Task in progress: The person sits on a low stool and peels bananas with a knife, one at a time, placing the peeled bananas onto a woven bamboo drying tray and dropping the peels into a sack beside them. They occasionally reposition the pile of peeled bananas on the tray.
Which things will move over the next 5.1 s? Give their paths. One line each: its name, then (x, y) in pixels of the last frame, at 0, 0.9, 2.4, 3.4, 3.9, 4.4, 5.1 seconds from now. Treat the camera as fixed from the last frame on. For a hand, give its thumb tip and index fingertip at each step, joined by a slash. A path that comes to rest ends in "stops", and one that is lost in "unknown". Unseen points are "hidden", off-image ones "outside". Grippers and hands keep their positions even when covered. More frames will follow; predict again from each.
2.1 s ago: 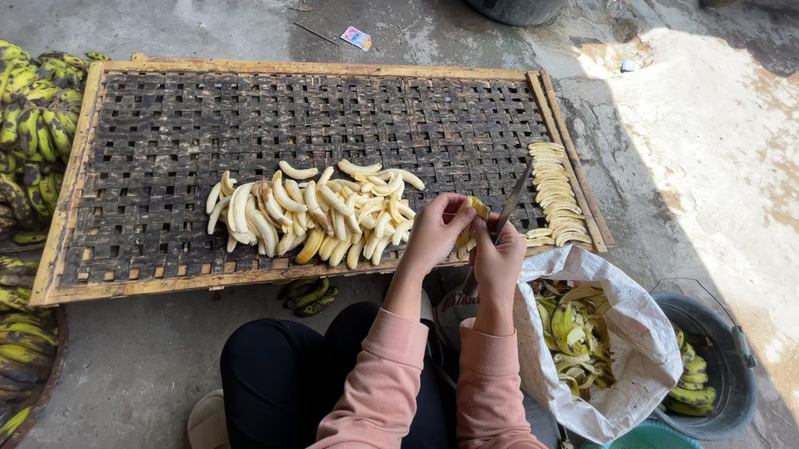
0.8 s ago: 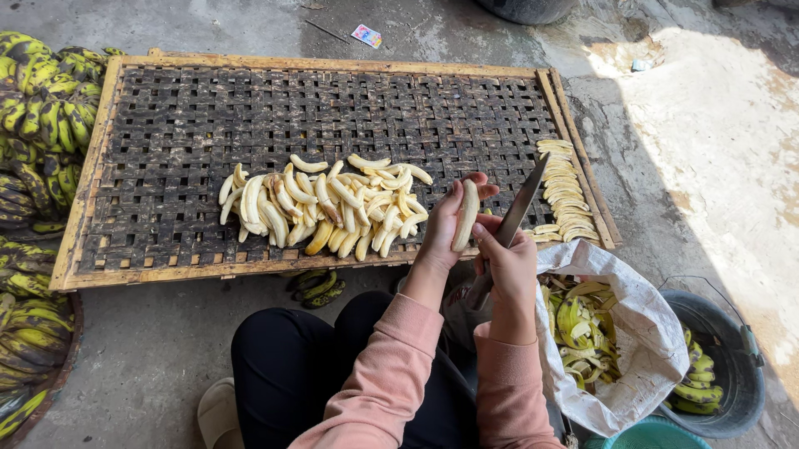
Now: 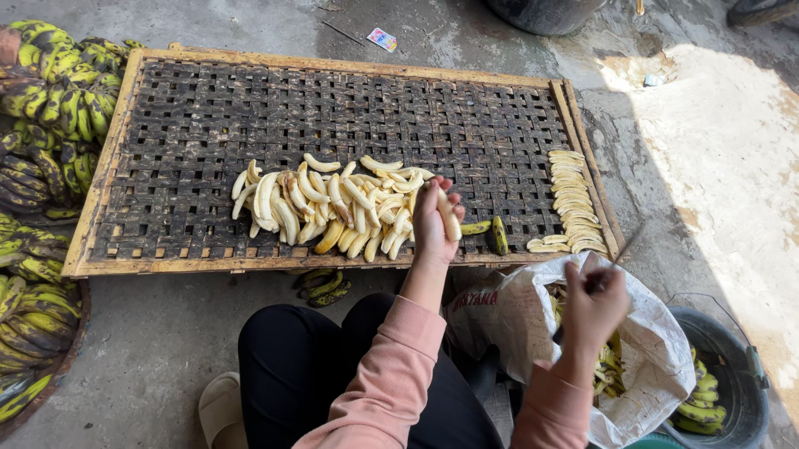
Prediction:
kitchen knife with dark handle: (614, 262) (416, 245) (411, 202) (469, 221) (462, 184) (496, 194) (507, 213)
small pale banana: (448, 216) (413, 231) (415, 214) hidden hidden hidden hidden
small green banana: (474, 228) (474, 228) (474, 228) (454, 205) (448, 176) (475, 201) (458, 184)
left hand: (432, 179)/(441, 177) (377, 193)/(399, 187) (411, 182)/(422, 179) (442, 192)/(446, 216) (453, 182)/(449, 163) (462, 193)/(476, 181) (453, 178)/(458, 165)
right hand: (565, 266)/(583, 277) (432, 264)/(425, 230) (419, 219)/(414, 191) (452, 218)/(463, 205) (467, 203)/(484, 169) (503, 195)/(483, 193) (606, 320)/(639, 312)

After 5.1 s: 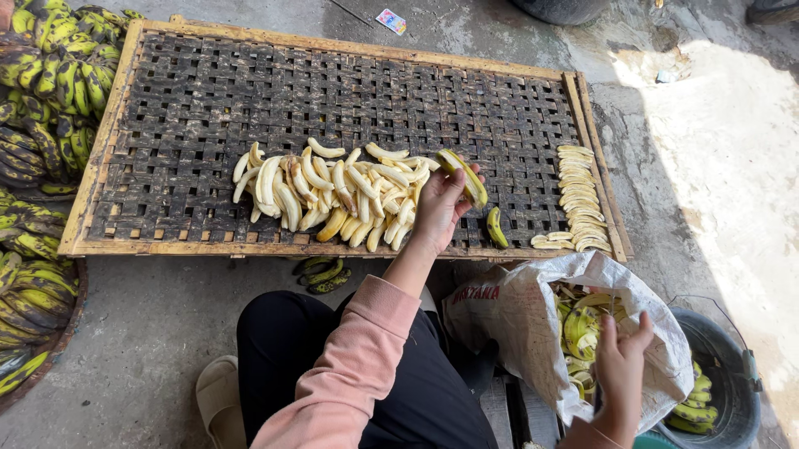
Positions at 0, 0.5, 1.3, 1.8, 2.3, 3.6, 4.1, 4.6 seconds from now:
kitchen knife with dark handle: (514, 208) (521, 223) (647, 308) (523, 210) (529, 218) hidden (466, 188) (466, 207)
small green banana: (466, 176) (489, 193) (495, 200) (492, 211) (487, 228) (497, 262) (457, 238) (436, 213)
left hand: (460, 170)/(465, 157) (489, 190)/(494, 176) (484, 190)/(503, 195) (484, 198)/(488, 194) (477, 199)/(493, 193) (501, 209)/(517, 208) (441, 181)/(454, 195) (420, 168)/(426, 173)
right hand: (607, 320)/(640, 312) (496, 219)/(504, 205) (626, 294)/(625, 291) (499, 205)/(503, 197) (510, 213)/(505, 218) (520, 222)/(519, 224) (450, 191)/(453, 199) (442, 217)/(444, 215)

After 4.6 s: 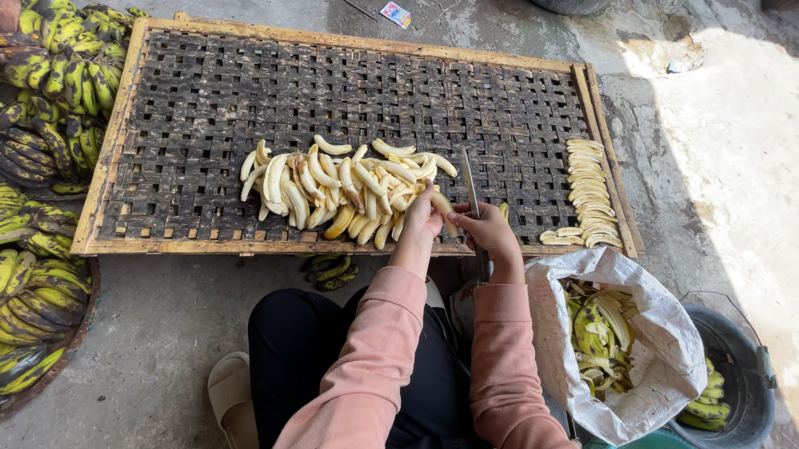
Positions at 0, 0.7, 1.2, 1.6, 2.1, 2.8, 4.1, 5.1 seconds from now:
kitchen knife with dark handle: (473, 203) (498, 214) (518, 223) (431, 218) (426, 220) hidden (500, 216) (458, 208)
small green banana: (443, 210) (446, 205) (441, 194) (424, 203) (423, 209) (434, 205) (421, 183) hidden
small green banana: (503, 215) (503, 215) (503, 215) (503, 215) (503, 215) (503, 215) (493, 219) (456, 187)
left hand: (426, 163)/(432, 168) (458, 171)/(458, 176) (428, 162)/(436, 157) (393, 162)/(408, 162) (400, 164)/(413, 161) (420, 172)/(432, 168) (430, 167)/(416, 160) (458, 172)/(461, 178)
right hand: (449, 214)/(451, 211) (588, 250)/(587, 256) (510, 233)/(521, 205) (440, 237)/(436, 205) (434, 237)/(431, 204) (437, 221)/(437, 192) (490, 220)/(504, 222) (455, 219)/(472, 183)

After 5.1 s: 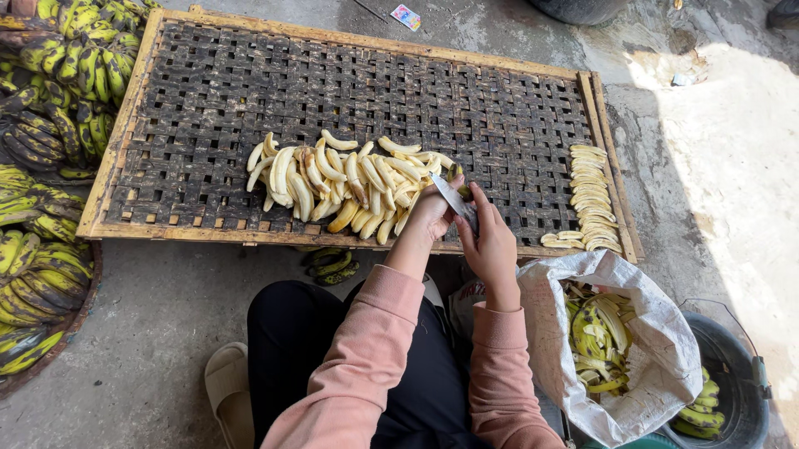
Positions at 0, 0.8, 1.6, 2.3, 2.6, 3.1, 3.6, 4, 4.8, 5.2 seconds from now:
kitchen knife with dark handle: (461, 207) (600, 301) (546, 223) (548, 210) (606, 246) (563, 230) (523, 215) (592, 239) (577, 228) (516, 229)
small green banana: (459, 186) (473, 204) (521, 207) (528, 211) (504, 193) (498, 206) (484, 210) (471, 196) (498, 217) (455, 205)
left hand: (462, 172)/(465, 178) (472, 191)/(484, 199) (521, 216)/(527, 188) (520, 224)/(530, 195) (504, 194)/(514, 178) (486, 187)/(500, 193) (499, 211)/(497, 198) (475, 192)/(483, 181) (494, 206)/(506, 190) (443, 168)/(462, 171)
right hand: (458, 218)/(476, 183) (627, 267)/(630, 258) (523, 207)/(531, 189) (544, 208)/(546, 203) (591, 230)/(580, 230) (533, 232)/(547, 215) (508, 209)/(495, 213) (574, 231)/(561, 230) (549, 225)/(554, 221) (593, 259)/(620, 242)

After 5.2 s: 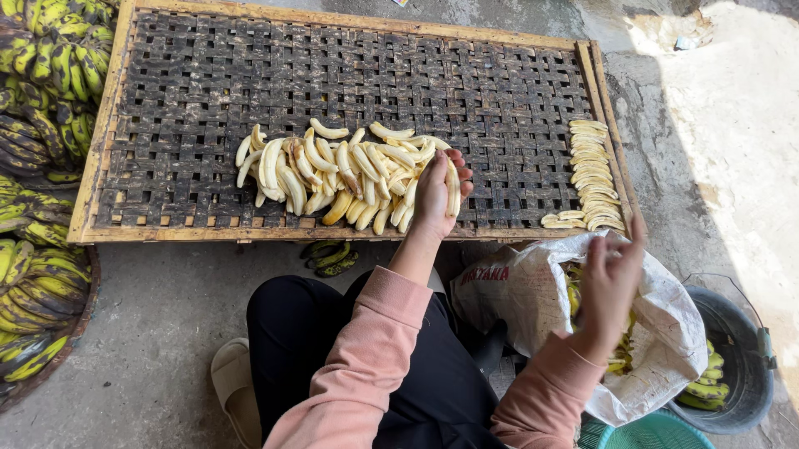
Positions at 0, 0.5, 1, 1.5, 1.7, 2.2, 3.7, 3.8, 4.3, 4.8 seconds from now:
kitchen knife with dark handle: (515, 213) (434, 218) (433, 203) (454, 184) (462, 177) (483, 159) (674, 359) (675, 362) (720, 377) outside
small green banana: (452, 190) (429, 198) (431, 190) (441, 187) (442, 189) (432, 190) hidden hidden hidden hidden
bunch of green bananas with dark spots: hidden hidden hidden hidden hidden hidden (681, 356) (684, 360) (700, 372) outside
left hand: (438, 152)/(458, 154) (396, 157)/(412, 154) (407, 157)/(423, 158) (427, 157)/(440, 157) (431, 157)/(443, 159) (423, 149)/(426, 151) (446, 208)/(447, 193) (446, 204)/(446, 190) (466, 203)/(467, 189) (527, 207)/(528, 187)
right hand: (595, 239)/(623, 220) (443, 233)/(443, 195) (446, 224)/(444, 191) (445, 204)/(445, 171) (446, 197)/(445, 168) (475, 164)/(501, 125) (666, 365)/(674, 374) (653, 361)/(677, 378) (693, 374)/(705, 395) outside

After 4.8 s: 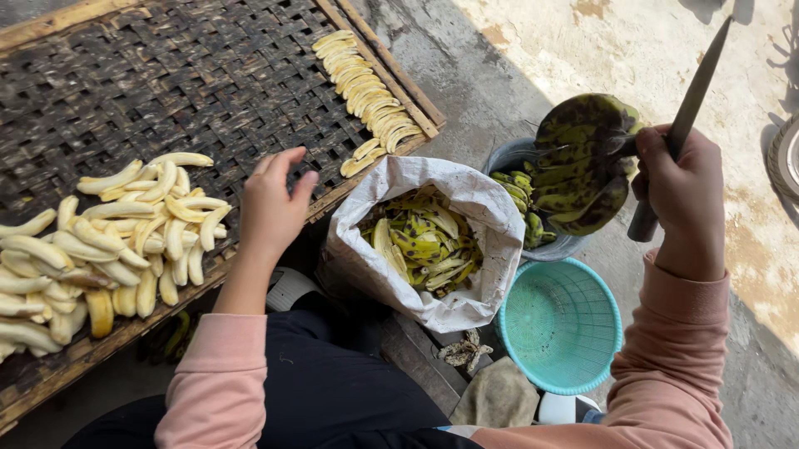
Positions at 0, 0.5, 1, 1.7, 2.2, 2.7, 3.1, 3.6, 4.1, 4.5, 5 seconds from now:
kitchen knife with dark handle: (680, 128) (362, 68) (320, 177) (345, 206) (356, 218) (434, 193) (470, 211) (355, 206) (405, 192) (448, 215) (393, 195)
bunch of green bananas with dark spots: (584, 162) (289, 123) (254, 165) (256, 176) (258, 186) stops
small green banana with dark tip: hidden hidden hidden (306, 164) (324, 174) (358, 221) (366, 211) (355, 191) (350, 188) (333, 179) (363, 196)
left hand: (313, 173)/(300, 151) (357, 181)/(310, 121) (273, 191)/(252, 183) (279, 167)/(285, 161) (342, 184)/(339, 173) (346, 229)/(367, 203) (367, 202)/(377, 193) (364, 201)/(350, 179) (353, 191)/(350, 169) (343, 180)/(330, 157) (371, 205)/(363, 180)
right hand: (645, 135)/(640, 146) (337, 59)/(334, 76) (302, 141)/(302, 153) (338, 207)/(349, 159) (361, 234)/(366, 193) (436, 182)/(423, 178) (473, 195)/(478, 192) (363, 219)/(372, 166) (421, 168)/(390, 181) (436, 209)/(458, 185) (369, 191)/(368, 180)

